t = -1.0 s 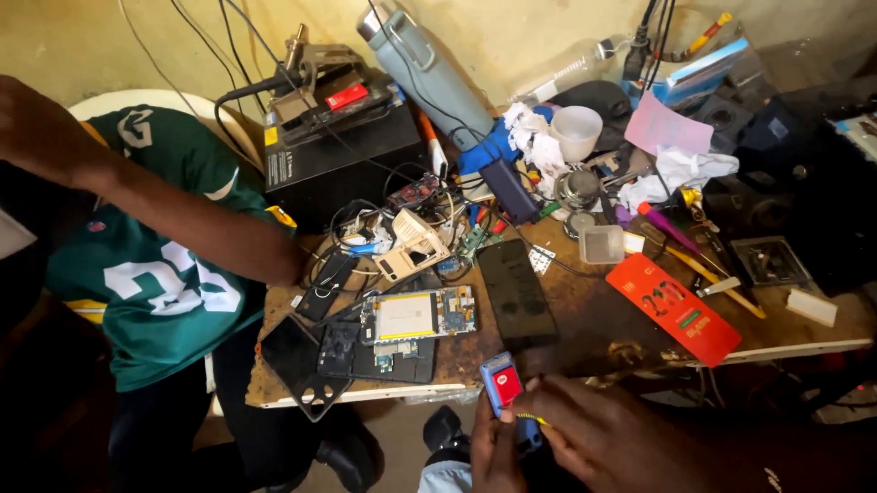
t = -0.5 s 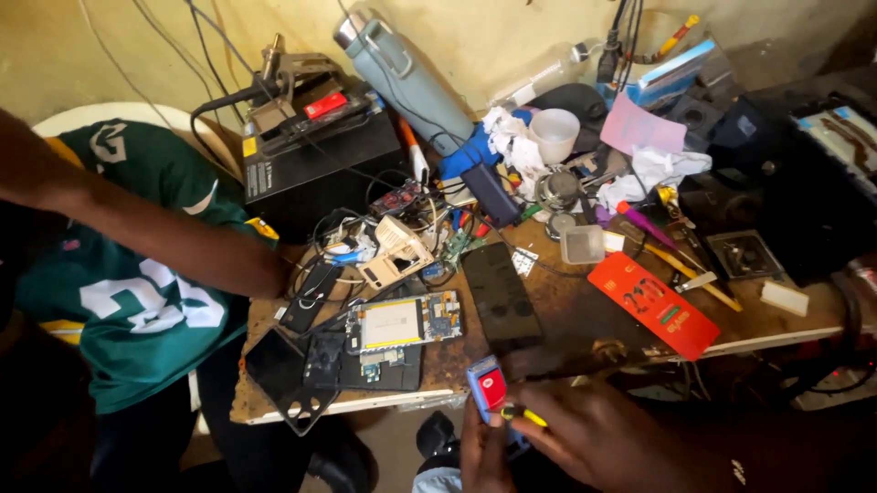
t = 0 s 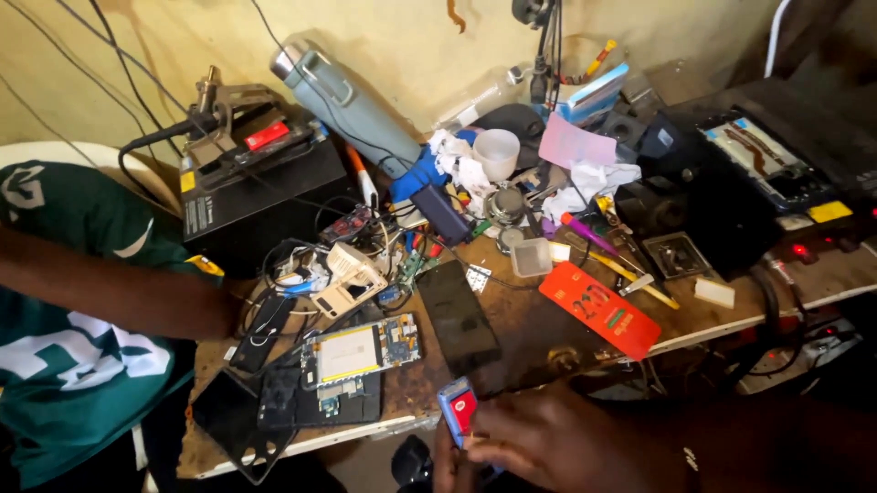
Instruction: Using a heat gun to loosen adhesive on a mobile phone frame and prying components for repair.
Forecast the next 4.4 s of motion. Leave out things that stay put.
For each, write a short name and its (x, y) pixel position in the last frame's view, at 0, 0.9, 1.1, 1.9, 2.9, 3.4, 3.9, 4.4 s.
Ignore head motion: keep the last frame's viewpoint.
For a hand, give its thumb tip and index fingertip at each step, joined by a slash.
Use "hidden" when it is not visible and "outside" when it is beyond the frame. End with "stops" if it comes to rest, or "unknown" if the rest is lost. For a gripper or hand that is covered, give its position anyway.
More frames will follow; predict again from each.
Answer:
blue phone with red battery: (466, 422) (473, 454) (472, 455) (484, 468) (486, 469) (480, 466) (461, 449) (455, 453)
yellow and black screwdriver: (524, 386) (579, 311) (578, 311) (518, 388) (508, 397) (502, 400) (467, 444) (476, 445)
left hand: (467, 439)/(456, 403) (455, 429)/(459, 401) (455, 429)/(459, 400) (464, 441)/(479, 402) (469, 442)/(481, 401) (459, 436)/(466, 392) (445, 434)/(437, 393) (440, 437)/(444, 398)
right hand: (472, 453)/(469, 436) (568, 320)/(561, 312) (564, 321)/(558, 313) (523, 389)/(516, 385) (503, 402)/(498, 401) (497, 405)/(498, 407) (485, 472)/(467, 448) (484, 462)/(450, 433)

